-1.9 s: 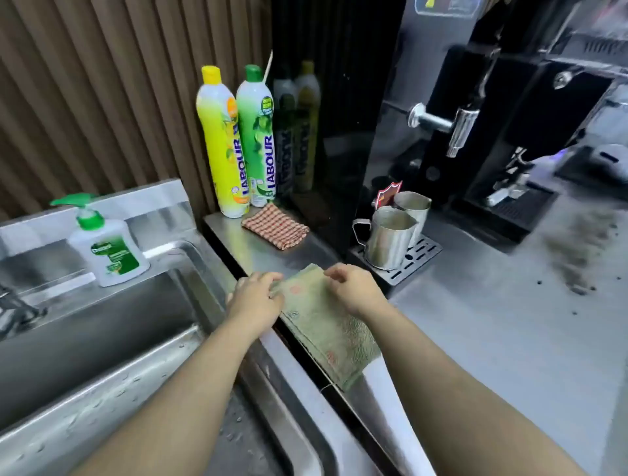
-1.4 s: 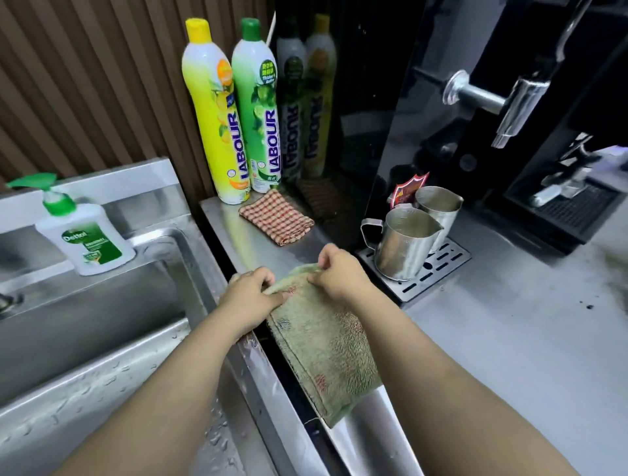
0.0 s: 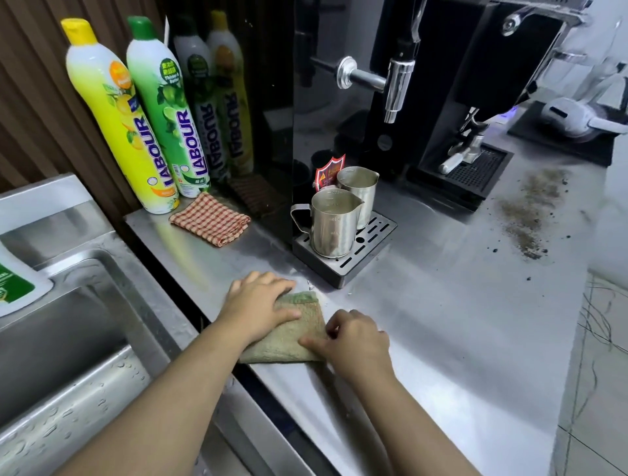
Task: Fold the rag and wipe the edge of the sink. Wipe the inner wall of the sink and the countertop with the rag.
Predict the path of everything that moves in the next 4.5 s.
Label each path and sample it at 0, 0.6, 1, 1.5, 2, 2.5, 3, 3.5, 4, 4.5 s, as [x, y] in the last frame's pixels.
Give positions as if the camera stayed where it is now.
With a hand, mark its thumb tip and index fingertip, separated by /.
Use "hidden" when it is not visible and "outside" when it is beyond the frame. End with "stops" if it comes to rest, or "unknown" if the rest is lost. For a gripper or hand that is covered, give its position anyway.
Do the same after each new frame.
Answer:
green rag: [286, 334] [94, 345] outside outside outside outside outside outside outside outside
left hand: [303, 304]/[298, 278] [65, 354]/[46, 320] outside outside outside outside outside outside outside outside
right hand: [301, 332]/[325, 331] [109, 338]/[116, 289] outside outside outside outside outside outside outside outside

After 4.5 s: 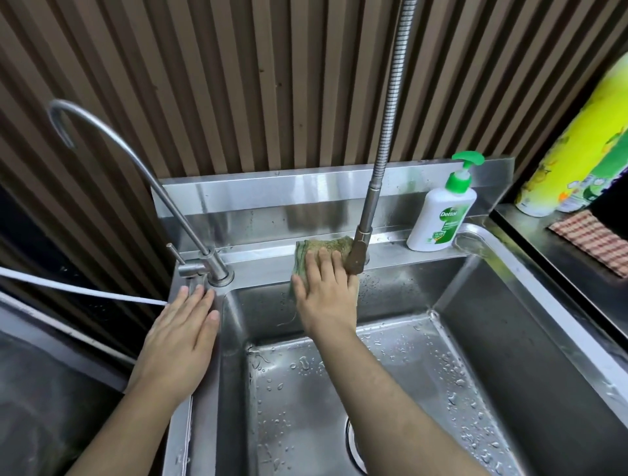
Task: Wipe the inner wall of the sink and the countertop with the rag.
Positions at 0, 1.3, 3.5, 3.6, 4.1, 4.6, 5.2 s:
green rag: [322, 259] [249, 233] [335, 220] [329, 225] [283, 261] [301, 255] [299, 260]
left hand: [216, 314]/[208, 284] [205, 313]/[208, 278] [216, 310]/[211, 287] [216, 311]/[210, 288] [214, 311]/[209, 287] [212, 313]/[209, 284] [200, 403]/[193, 350]
right hand: [298, 271]/[312, 245] [267, 258]/[236, 243] [325, 241]/[348, 217] [323, 249]/[344, 222] [257, 280]/[273, 249] [285, 274]/[286, 246] [294, 279]/[285, 256]

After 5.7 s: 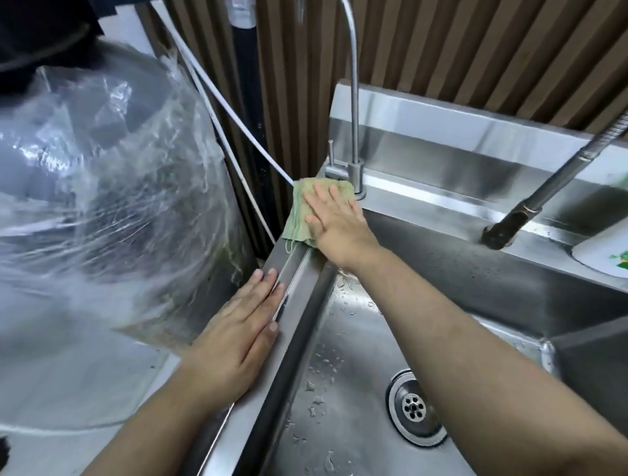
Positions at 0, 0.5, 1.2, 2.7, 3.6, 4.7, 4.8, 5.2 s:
green rag: [316, 206] [321, 217] [315, 261] [293, 272] [252, 335] outside outside outside
left hand: [281, 320]/[285, 281] [280, 324]/[283, 283] [266, 346]/[271, 300] outside/[223, 414] outside outside outside outside
right hand: [310, 212]/[304, 188] [314, 229]/[304, 198] [330, 236]/[318, 210] [287, 289]/[258, 257] [244, 349]/[229, 305] outside/[147, 446] outside outside

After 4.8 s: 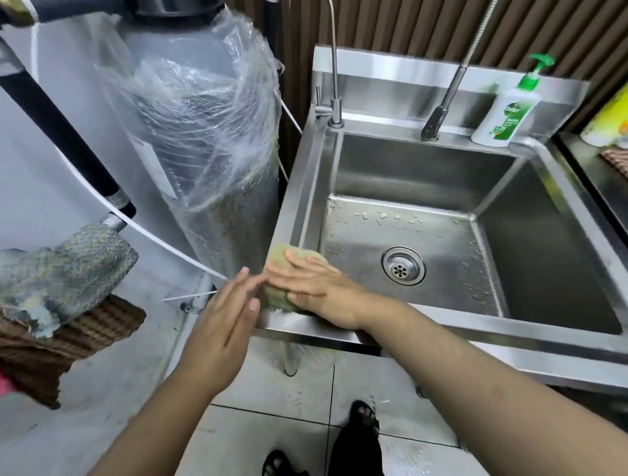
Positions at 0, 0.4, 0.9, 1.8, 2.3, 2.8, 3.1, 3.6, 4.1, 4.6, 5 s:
green rag: [290, 275] [293, 291] [319, 306] [381, 323] [516, 341] outside [517, 337] [607, 357] outside outside outside
left hand: [257, 296]/[270, 272] [282, 296]/[280, 264] [295, 322]/[293, 295] [273, 295]/[277, 265] [343, 321]/[344, 288] [359, 338]/[359, 306] [428, 335]/[424, 305] [512, 371]/[497, 336] outside/[616, 343] outside/[610, 342] outside/[622, 346]
right hand: [287, 293]/[265, 271] [302, 297]/[293, 271] [312, 316]/[307, 308] [350, 339]/[362, 318] [480, 343]/[478, 327] [598, 352]/[585, 329] [491, 348]/[474, 323] [592, 368]/[552, 334] outside outside/[611, 265] outside

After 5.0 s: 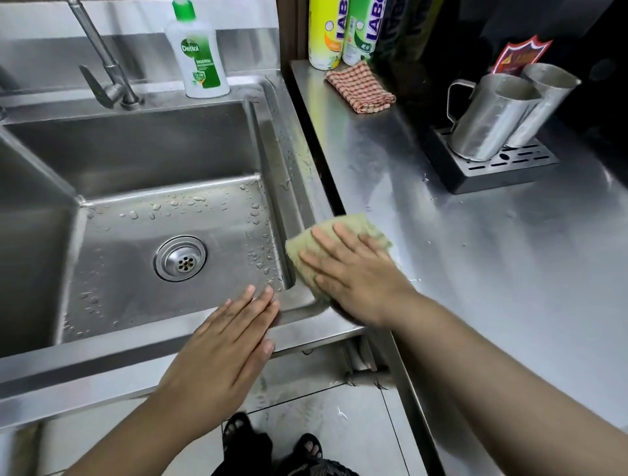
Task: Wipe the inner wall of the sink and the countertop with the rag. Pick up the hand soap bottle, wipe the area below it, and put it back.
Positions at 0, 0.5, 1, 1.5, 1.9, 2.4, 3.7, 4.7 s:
green rag: [337, 250] [304, 159] [283, 126] [270, 89] [266, 81] [265, 79] [169, 94] [263, 88]
white hand soap bottle with green pump: [197, 57] [197, 57] [197, 57] [197, 57] [197, 57] [195, 54] [129, 136] [169, 117]
left hand: [272, 340]/[280, 304] [307, 253]/[332, 227] [292, 227]/[319, 205] [287, 186]/[310, 167] [277, 158]/[296, 143] [194, 28]/[169, 14] [135, 118]/[99, 95] [183, 97]/[150, 74]
right hand: [312, 268]/[297, 241] [287, 175]/[273, 161] [271, 147]/[256, 131] [253, 98]/[245, 85] [252, 89]/[245, 80] [253, 92]/[248, 78] [164, 106]/[150, 101] [257, 93]/[260, 93]

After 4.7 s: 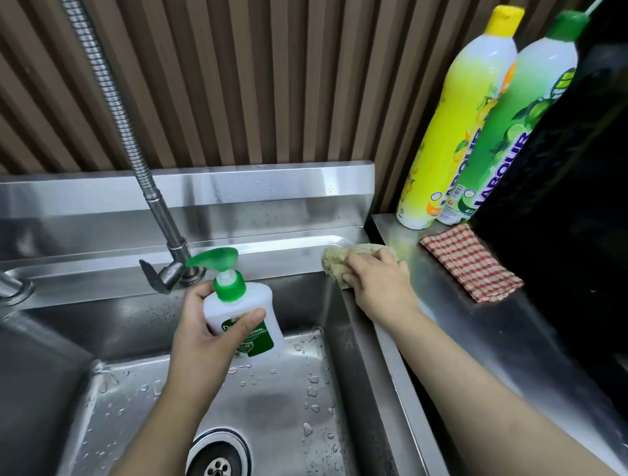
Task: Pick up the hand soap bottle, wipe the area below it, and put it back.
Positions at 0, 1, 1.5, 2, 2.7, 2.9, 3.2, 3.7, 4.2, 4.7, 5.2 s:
green rag: [353, 261] [180, 204] [195, 236] [238, 245] [252, 247] [341, 238] [358, 269] [352, 255] [236, 206] [237, 259] [258, 260]
white hand soap bottle with green pump: [241, 318] [170, 338] [188, 342] [175, 346] [196, 337] [221, 332] [228, 333] [239, 328] [201, 339] [160, 359] [166, 351]
left hand: [274, 316]/[232, 284] [199, 325]/[152, 305] [218, 335]/[174, 313] [195, 343]/[153, 315] [224, 335]/[182, 304] [255, 327]/[209, 300] [250, 334]/[220, 301] [266, 332]/[235, 291] [230, 338]/[191, 307] [174, 362]/[137, 325] [181, 345]/[143, 321]
right hand: [347, 269]/[347, 264] [215, 224]/[183, 223] [233, 256]/[186, 247] [223, 279]/[218, 244] [238, 280]/[227, 250] [331, 257]/[327, 235] [336, 294]/[340, 261] [367, 272]/[352, 246] [273, 226]/[226, 209] [259, 262]/[234, 251] [248, 272]/[239, 254]

